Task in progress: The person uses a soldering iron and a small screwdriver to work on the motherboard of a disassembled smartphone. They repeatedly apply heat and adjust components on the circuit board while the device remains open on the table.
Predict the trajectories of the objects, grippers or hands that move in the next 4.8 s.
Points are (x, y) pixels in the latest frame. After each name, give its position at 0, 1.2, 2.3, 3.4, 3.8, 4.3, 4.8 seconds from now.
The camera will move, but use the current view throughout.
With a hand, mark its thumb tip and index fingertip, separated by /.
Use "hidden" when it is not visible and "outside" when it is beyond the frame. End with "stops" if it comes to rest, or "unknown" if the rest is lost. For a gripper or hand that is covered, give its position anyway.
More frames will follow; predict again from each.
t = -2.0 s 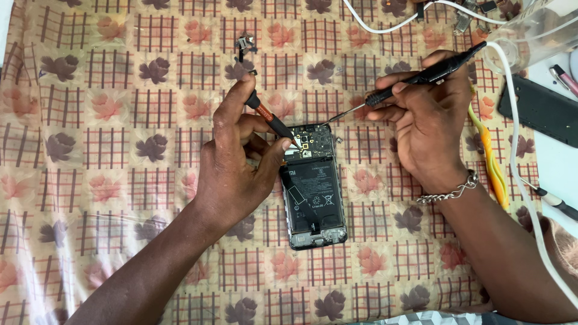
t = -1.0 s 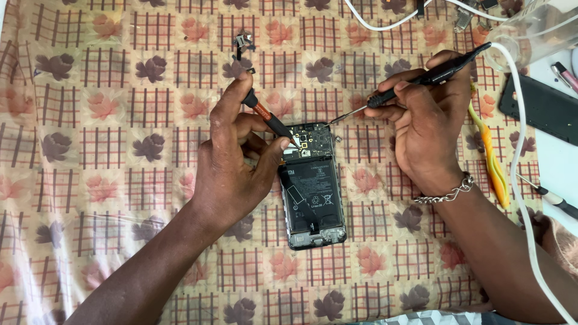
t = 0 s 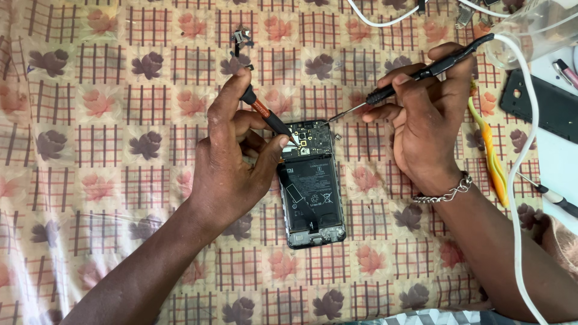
black soldering iron with white cord: (419, 76) (420, 75) (383, 143) (362, 37) (368, 39) (375, 41) (377, 40)
right hand: (409, 75)/(428, 60) (405, 74)/(430, 55) (360, 142)/(379, 110) (351, 55)/(350, 20) (361, 50)/(359, 24) (363, 56)/(362, 35) (360, 59)/(361, 38)

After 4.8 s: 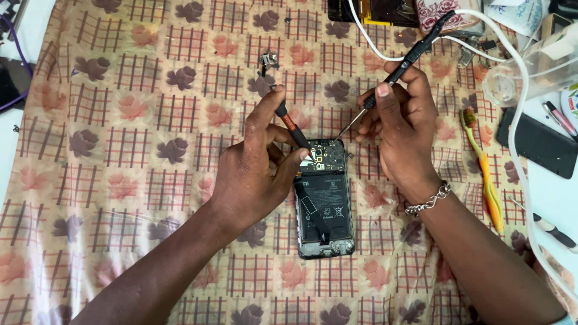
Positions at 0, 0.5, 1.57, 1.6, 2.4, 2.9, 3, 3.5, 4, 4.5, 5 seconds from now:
black soldering iron with white cord: (399, 70) (404, 74) (399, 84) (399, 84) (412, 98) (411, 98) (412, 100) (406, 105) stops
orange and black screwdriver: (291, 125) (287, 124) (288, 124) (288, 124) (284, 120) (282, 120) (283, 120) (282, 121) (280, 121) stops
left hand: (302, 152)/(271, 90) (297, 149)/(264, 88) (300, 150)/(267, 88) (300, 150)/(267, 88) (299, 146)/(265, 84) (295, 144)/(264, 82) (296, 144)/(266, 84) (296, 145)/(263, 85) (292, 145)/(263, 85) (286, 143)/(262, 83) (289, 144)/(262, 80)
right hand: (383, 86)/(384, 68) (392, 86)/(389, 75) (384, 89)/(389, 87) (382, 90)/(388, 88) (392, 95)/(394, 99) (391, 99)/(395, 100) (393, 102)/(396, 101) (390, 103)/(416, 87) (397, 113)/(417, 94) (390, 111)/(400, 97) (388, 110)/(397, 102)

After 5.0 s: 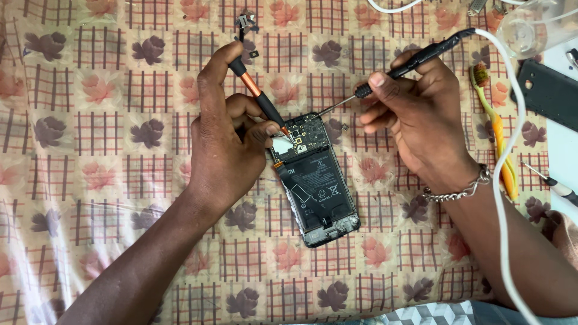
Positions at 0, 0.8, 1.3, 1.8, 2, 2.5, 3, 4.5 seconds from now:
black soldering iron with white cord: (399, 71) (403, 72) (404, 74) (409, 78) (411, 81) (412, 76) (409, 77) (406, 82)
orange and black screwdriver: (256, 91) (256, 90) (257, 92) (255, 91) (255, 90) (256, 92) (258, 95) (260, 110)
left hand: (273, 120)/(231, 47) (276, 120)/(230, 44) (279, 122)/(232, 48) (277, 121)/(228, 43) (277, 121)/(228, 43) (277, 122)/(228, 48) (277, 122)/(228, 56) (275, 121)/(230, 74)
right hand: (380, 74)/(391, 66) (384, 75)/(392, 62) (384, 78)/(394, 63) (375, 81)/(398, 74) (373, 91)/(399, 80) (398, 72)/(407, 71) (386, 77)/(401, 72) (377, 83)/(399, 81)

